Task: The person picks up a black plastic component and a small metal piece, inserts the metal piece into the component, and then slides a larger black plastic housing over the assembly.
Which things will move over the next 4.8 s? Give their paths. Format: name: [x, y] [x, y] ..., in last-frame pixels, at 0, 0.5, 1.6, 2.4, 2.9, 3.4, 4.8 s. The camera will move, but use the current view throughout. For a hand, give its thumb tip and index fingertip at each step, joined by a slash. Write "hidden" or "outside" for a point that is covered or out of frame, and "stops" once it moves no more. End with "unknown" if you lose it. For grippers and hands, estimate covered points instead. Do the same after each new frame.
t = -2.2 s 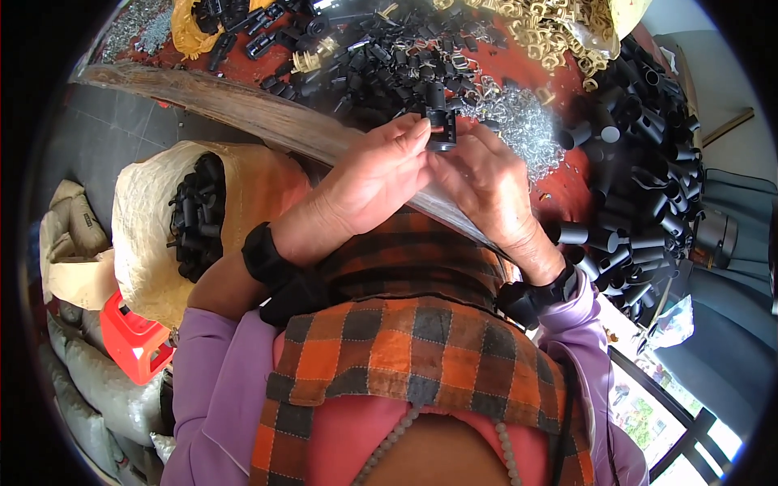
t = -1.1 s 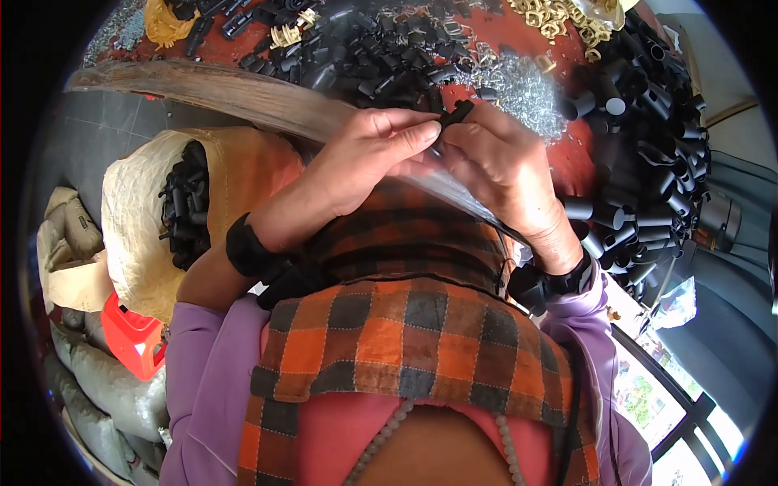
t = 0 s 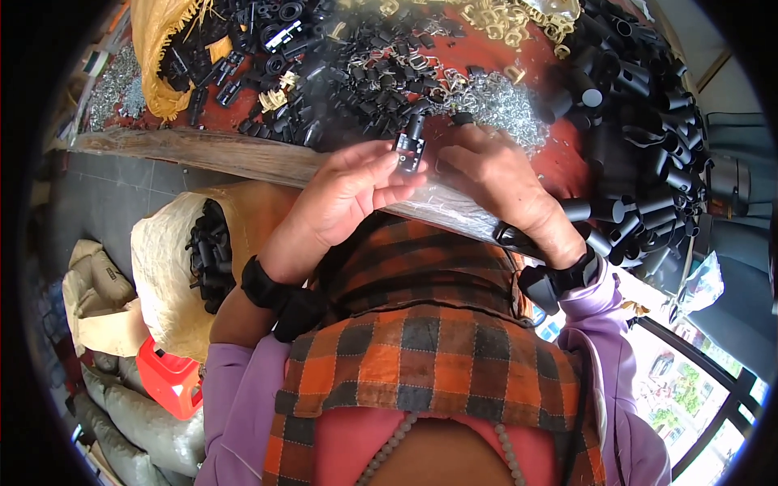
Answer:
small beige plastic piece: [514, 73] [514, 73] [514, 73] [514, 73] [514, 73] hidden [422, 146]
left hand: [389, 154]/[409, 151] [386, 145]/[404, 141] [388, 150]/[405, 130] [391, 146]/[415, 134] [395, 148]/[415, 139] [399, 146]/[418, 137] [398, 141]/[415, 133]
right hand: [453, 171]/[452, 159] [454, 162]/[448, 152] [442, 151]/[445, 150] [437, 153]/[440, 142] [432, 167]/[437, 152] [524, 76]/[520, 65] [429, 140]/[432, 130]

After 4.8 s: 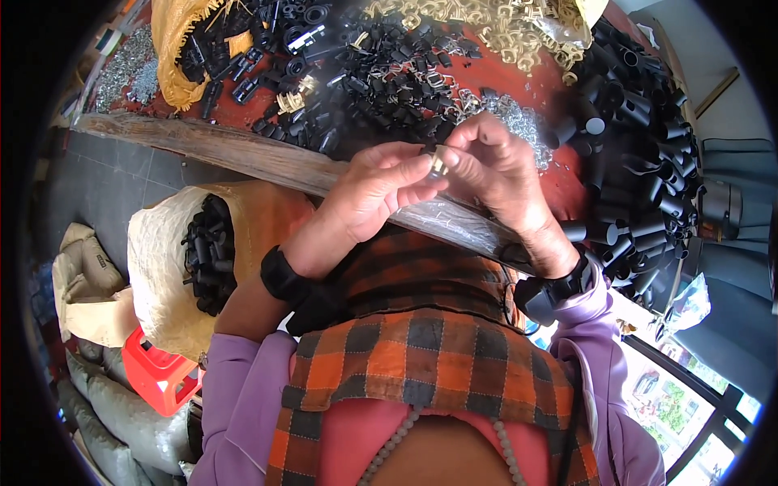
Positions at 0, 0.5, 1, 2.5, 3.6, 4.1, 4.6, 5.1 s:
black plastic inner component: [433, 160] [364, 130] [319, 116] [421, 155] [454, 203] [463, 225] [460, 236] hidden
black cylindrical plastic housing: hidden hidden hidden hidden [543, 223] [503, 236] [486, 247] [485, 231]
small beige plastic piece: [439, 164] [358, 141] [311, 124] [423, 168] [460, 210] [463, 229] hidden hidden
left hand: [415, 156]/[431, 149] [344, 138]/[364, 135] [301, 124]/[318, 119] [399, 158]/[416, 163] [449, 198]/[461, 192] [453, 216]/[461, 211] [456, 229]/[462, 223] [458, 209]/[463, 203]
right hand: [446, 159]/[449, 149] [441, 163]/[447, 153] [400, 144]/[392, 137] [562, 194]/[561, 171] [576, 218]/[540, 202] [487, 259]/[497, 208] [481, 261]/[478, 219] [467, 248]/[482, 189]

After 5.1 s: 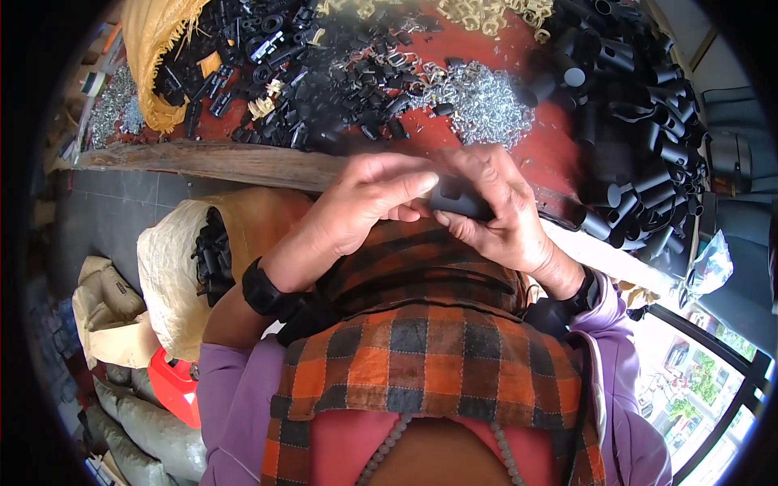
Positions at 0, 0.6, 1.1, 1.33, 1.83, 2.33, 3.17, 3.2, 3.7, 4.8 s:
black cylindrical plastic housing: [461, 198] [462, 206] [461, 198] [384, 178] hidden hidden hidden hidden hidden hidden
left hand: [428, 179]/[438, 173] [443, 200]/[450, 160] [437, 197]/[443, 147] [361, 148]/[388, 121] [211, 224]/[204, 210] [377, 138]/[363, 133] [398, 116]/[391, 116] [397, 116]/[389, 116] [241, 98]/[227, 94] [367, 108]/[392, 86]
right hand: [445, 219]/[447, 152] [448, 258]/[412, 176] [432, 234]/[430, 174] [445, 200]/[447, 130] [415, 145]/[410, 134] [394, 124]/[387, 119] [413, 122]/[409, 129] [411, 119]/[408, 128] [413, 114]/[411, 119] [416, 125]/[419, 128]

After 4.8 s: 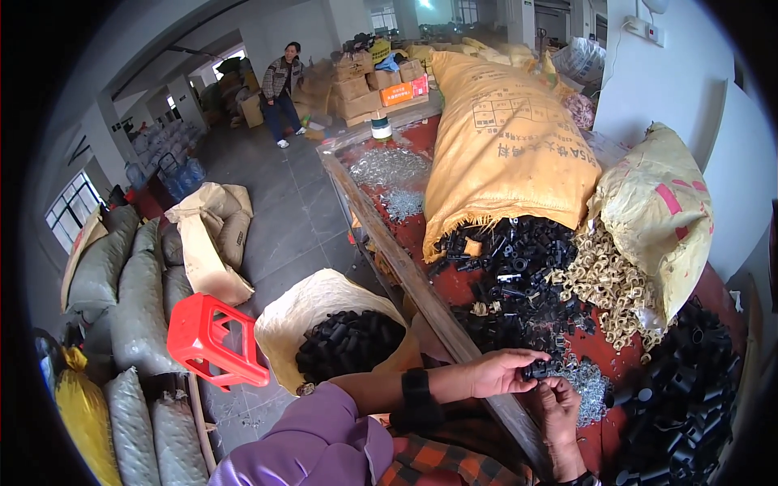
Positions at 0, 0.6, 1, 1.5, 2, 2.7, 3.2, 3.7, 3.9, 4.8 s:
black plastic inner component: [540, 369] [528, 384] [524, 389] [522, 393] [522, 394] [520, 398] [524, 385] [524, 365] [521, 363] [529, 364]
left hand: [531, 361]/[549, 356] [526, 374]/[533, 376] [522, 381]/[530, 381] unknown
right hand: [544, 384]/[544, 387] [531, 393]/[534, 393] [525, 399]/[526, 394] [525, 404]/[526, 400] [524, 404]/[526, 399] [524, 408]/[526, 403] [530, 391]/[531, 387] [559, 373]/[562, 365] [559, 343]/[562, 336] [551, 374]/[554, 353]

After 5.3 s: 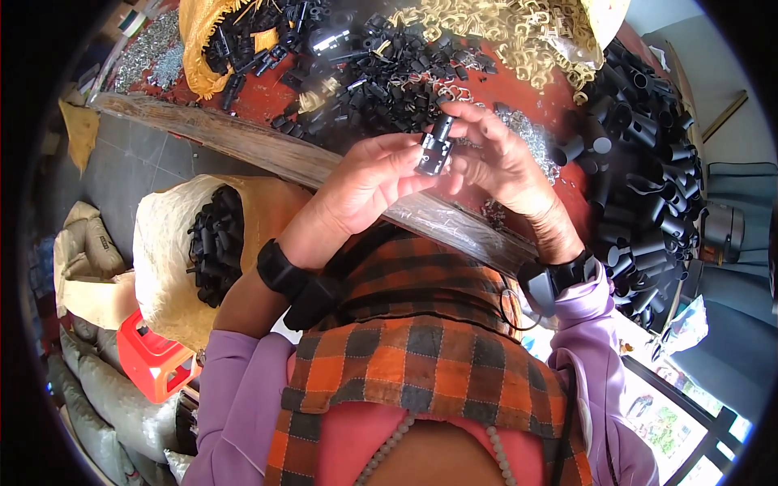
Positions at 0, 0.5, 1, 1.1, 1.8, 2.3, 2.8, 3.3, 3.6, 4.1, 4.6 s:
black plastic inner component: [435, 147] [432, 139] [434, 149] [440, 153] [441, 167] [438, 167] [433, 165] [437, 168] [435, 175] [408, 144] [410, 137]
small beige plastic piece: hidden hidden hidden hidden hidden hidden hidden [449, 170] [443, 171] [405, 152] [409, 147]
small metal clip: [447, 166] [453, 156] [459, 147] [457, 153] [440, 189] [435, 184] [431, 176] hidden hidden hidden hidden
left hand: [408, 147]/[433, 139] [411, 149]/[428, 132] [410, 153]/[430, 144] [414, 155]/[434, 147] [423, 171]/[441, 166] [422, 172]/[438, 169] [421, 163]/[435, 162] [420, 164]/[432, 160] [419, 164]/[432, 164] [394, 150]/[410, 148] [399, 146]/[411, 141]
right hand: [456, 162]/[448, 108] [453, 158]/[461, 152] [472, 152]/[466, 153] [472, 157]/[466, 157] [458, 186]/[462, 179] [499, 131]/[494, 123] [522, 81]/[521, 78] [455, 162]/[449, 166] [445, 161]/[450, 162] [464, 168]/[465, 154] [455, 168]/[448, 144]

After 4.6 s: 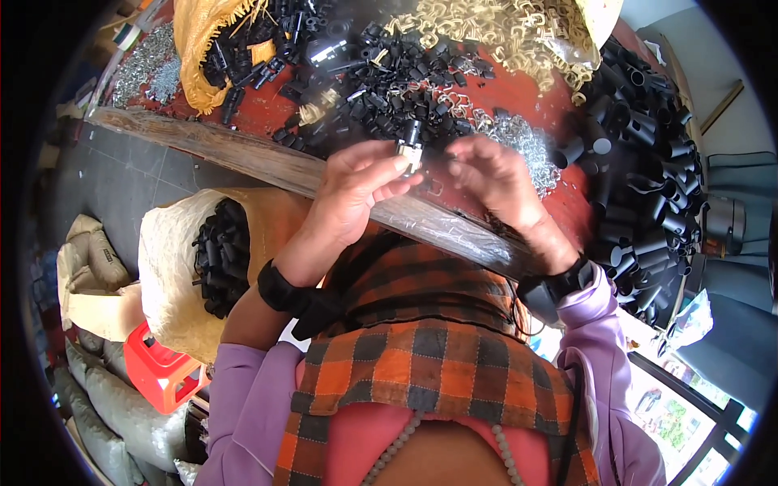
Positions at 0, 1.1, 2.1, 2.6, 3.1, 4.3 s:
black plastic inner component: [410, 147] [448, 175] [440, 182] [439, 188] hidden hidden
black cylindrical plastic housing: [569, 153] [563, 150] [484, 185] [481, 191] [469, 198] [457, 209]
small beige plastic piece: [410, 157] [441, 188] [438, 183] [437, 189] hidden hidden
left hand: [400, 156]/[411, 150] [439, 182]/[450, 176] [443, 180]/[454, 169] [441, 185]/[449, 175] [435, 183]/[445, 176] [440, 189]/[453, 149]
right hand: [456, 175]/[448, 152] [578, 159]/[565, 128] [501, 194]/[498, 165] [487, 201]/[485, 176] [481, 209]/[480, 182] [440, 226]/[439, 170]

